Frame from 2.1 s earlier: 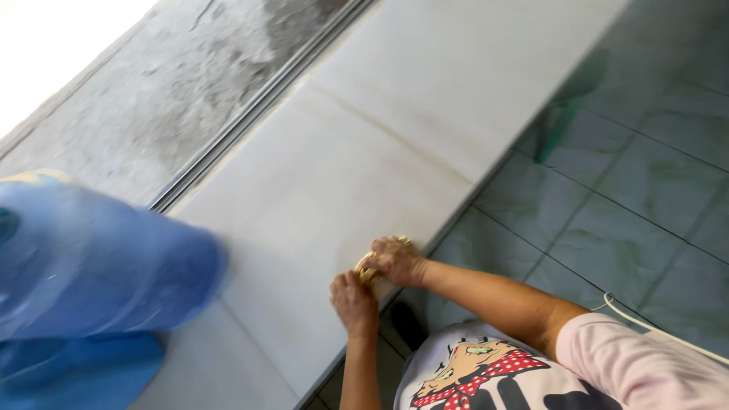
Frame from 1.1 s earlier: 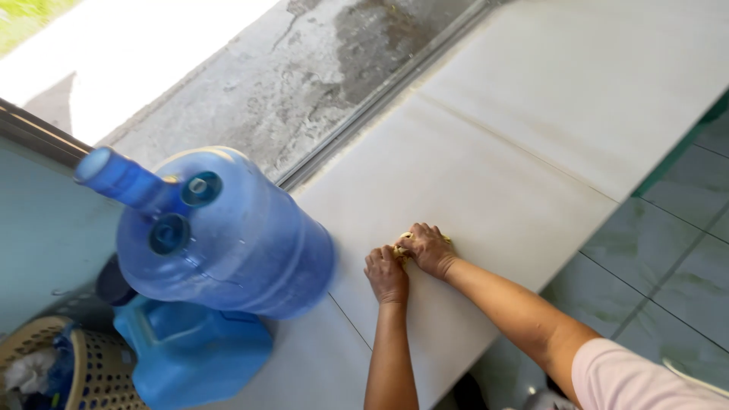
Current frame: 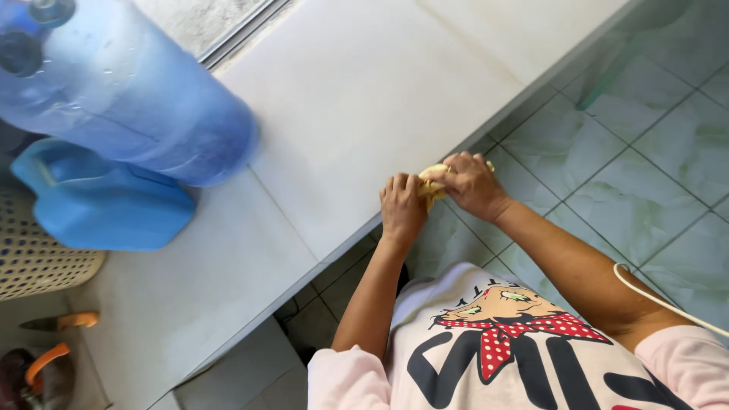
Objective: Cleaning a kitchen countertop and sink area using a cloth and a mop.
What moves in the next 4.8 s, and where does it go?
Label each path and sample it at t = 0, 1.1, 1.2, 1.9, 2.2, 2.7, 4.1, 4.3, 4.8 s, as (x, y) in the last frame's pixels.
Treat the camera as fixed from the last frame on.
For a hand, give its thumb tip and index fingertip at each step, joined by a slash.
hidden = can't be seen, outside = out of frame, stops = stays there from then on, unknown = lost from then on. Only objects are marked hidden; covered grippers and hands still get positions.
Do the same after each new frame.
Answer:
yellow cleaning cloth: (435, 180) outside outside (521, 8) outside outside outside outside outside
left hand: (426, 196)/(420, 182) outside outside (518, 25)/(512, 15) outside outside outside outside outside
right hand: (442, 188)/(427, 177) outside outside (530, 7)/outside outside outside outside outside outside

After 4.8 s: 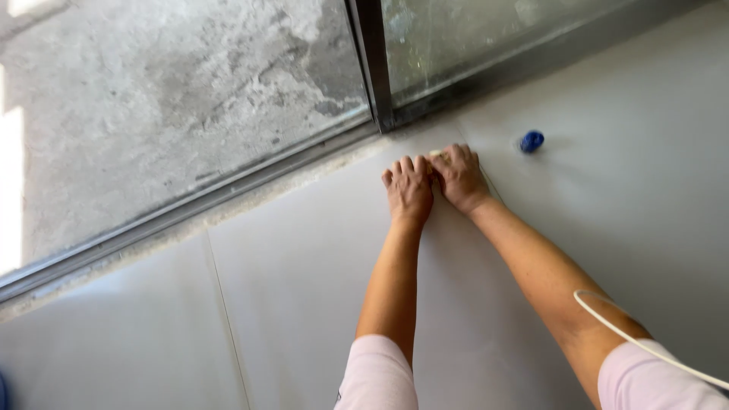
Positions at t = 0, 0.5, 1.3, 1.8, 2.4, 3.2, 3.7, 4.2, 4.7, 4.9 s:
yellow cleaning cloth: (435, 157) (461, 264) outside (435, 243) (423, 185) outside (526, 335) (511, 199) (551, 318) (593, 403)
left hand: (428, 171)/(421, 164) (452, 276)/(446, 268) outside (432, 257)/(424, 249) (419, 198)/(411, 189) outside (521, 349)/(511, 339) (504, 212)/(497, 202) (540, 330)/(533, 319) outside/(570, 400)
right hand: (434, 166)/(426, 157) (464, 273)/(454, 263) outside (436, 250)/(425, 245) (424, 191)/(416, 185) outside (531, 345)/(519, 339) (510, 206)/(504, 200) (557, 326)/(545, 317) outside/(589, 407)

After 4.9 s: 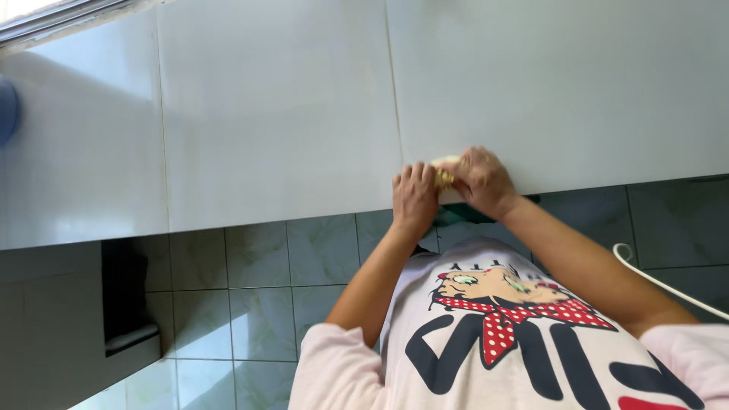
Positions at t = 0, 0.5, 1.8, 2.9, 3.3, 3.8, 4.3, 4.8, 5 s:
yellow cleaning cloth: (447, 171) (451, 171) (523, 39) outside outside (530, 102) (521, 140) outside outside
left hand: (439, 185)/(432, 170) (445, 185)/(439, 170) (508, 54)/(507, 41) outside outside (515, 118)/(514, 101) (508, 158)/(507, 140) outside outside
right hand: (450, 178)/(439, 164) (455, 179)/(444, 165) (527, 45)/(523, 29) outside outside (532, 109)/(525, 91) (520, 149)/(515, 129) outside outside

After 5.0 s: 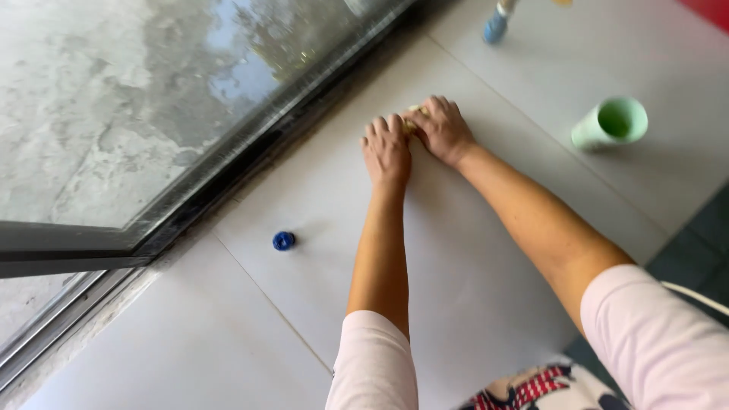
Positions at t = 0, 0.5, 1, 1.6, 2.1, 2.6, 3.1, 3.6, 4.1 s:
yellow cleaning cloth: (410, 120) (424, 254) (437, 404) (457, 267) (458, 153) (435, 78) (455, 181) (466, 340) outside
left hand: (405, 134)/(399, 126) (419, 268)/(409, 259) outside/(421, 405) (445, 279)/(442, 270) (446, 166)/(442, 156) (423, 94)/(422, 82) (447, 195)/(439, 183) (461, 352)/(450, 342) outside
right hand: (413, 128)/(405, 118) (428, 261)/(422, 249) outside/(430, 405) (457, 275)/(451, 262) (460, 158)/(453, 148) (439, 83)/(431, 73) (459, 185)/(452, 174) (471, 343)/(461, 335) outside

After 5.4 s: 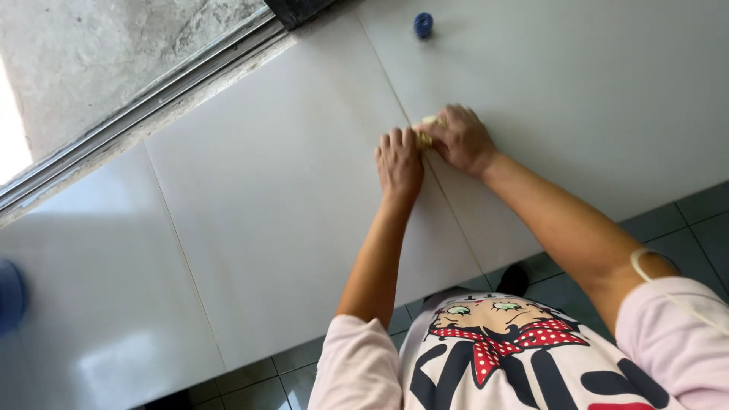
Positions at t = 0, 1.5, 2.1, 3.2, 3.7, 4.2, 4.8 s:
yellow cleaning cloth: (426, 132) hidden (501, 205) (390, 155) (390, 126) (404, 280) (388, 285)
left hand: (417, 144)/(411, 133) outside (489, 216)/(485, 206) (393, 168)/(382, 159) (382, 135)/(377, 129) (404, 286)/(392, 279) (392, 292)/(379, 286)
right hand: (427, 138)/(418, 125) outside (502, 212)/(494, 201) (395, 163)/(386, 157) (396, 133)/(392, 128) (408, 283)/(395, 279) (393, 289)/(378, 290)

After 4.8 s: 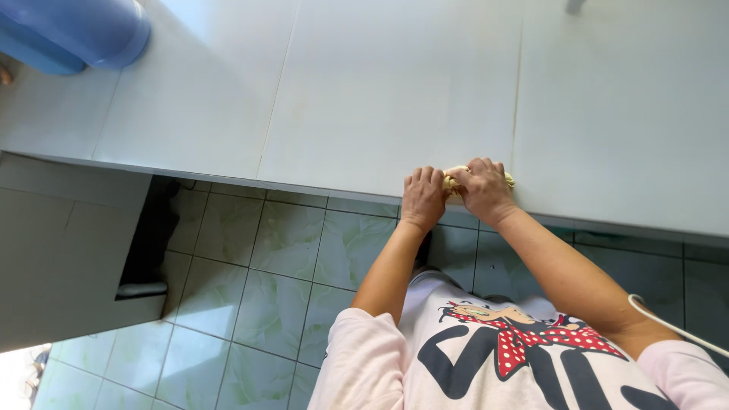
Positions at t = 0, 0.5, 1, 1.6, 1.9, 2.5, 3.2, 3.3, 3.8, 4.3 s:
yellow cleaning cloth: (454, 180) (464, 70) outside (424, 104) (376, 184) (371, 151) outside outside (420, 12) (360, 181)
left hand: (447, 193)/(444, 178) (452, 81)/(452, 70) outside (416, 113)/(415, 103) (368, 191)/(367, 179) (368, 160)/(364, 147) outside outside (411, 20)/(413, 12) (352, 188)/(352, 174)
right hand: (458, 185)/(448, 175) (463, 74)/(458, 64) outside (427, 111)/(421, 96) (379, 190)/(368, 175) (373, 159)/(368, 147) outside outside (422, 15)/(420, 5) (363, 185)/(355, 170)

